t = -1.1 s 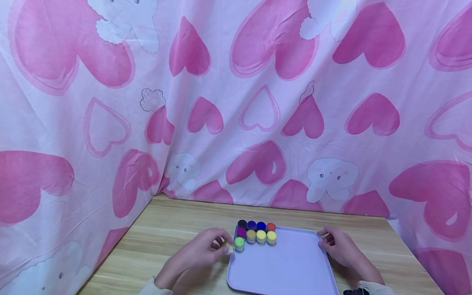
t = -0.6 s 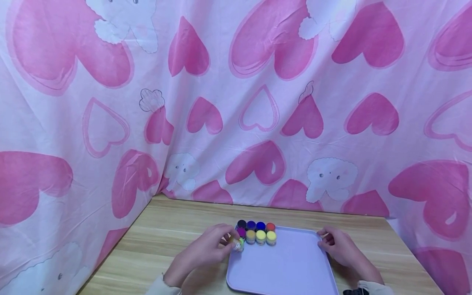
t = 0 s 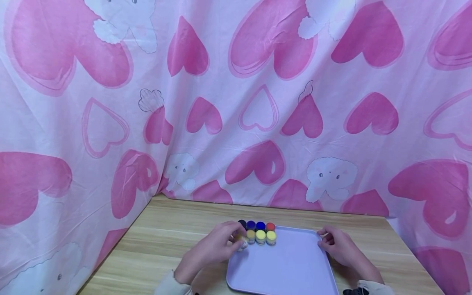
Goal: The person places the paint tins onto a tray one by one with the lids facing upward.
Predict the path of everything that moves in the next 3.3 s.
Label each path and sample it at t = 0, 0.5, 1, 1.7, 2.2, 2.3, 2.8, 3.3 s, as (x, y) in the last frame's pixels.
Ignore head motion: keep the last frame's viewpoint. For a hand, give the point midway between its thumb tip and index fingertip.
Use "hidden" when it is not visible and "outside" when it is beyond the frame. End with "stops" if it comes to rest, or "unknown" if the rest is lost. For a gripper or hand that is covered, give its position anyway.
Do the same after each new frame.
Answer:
left hand: (246, 243) (252, 242) (253, 243) stops

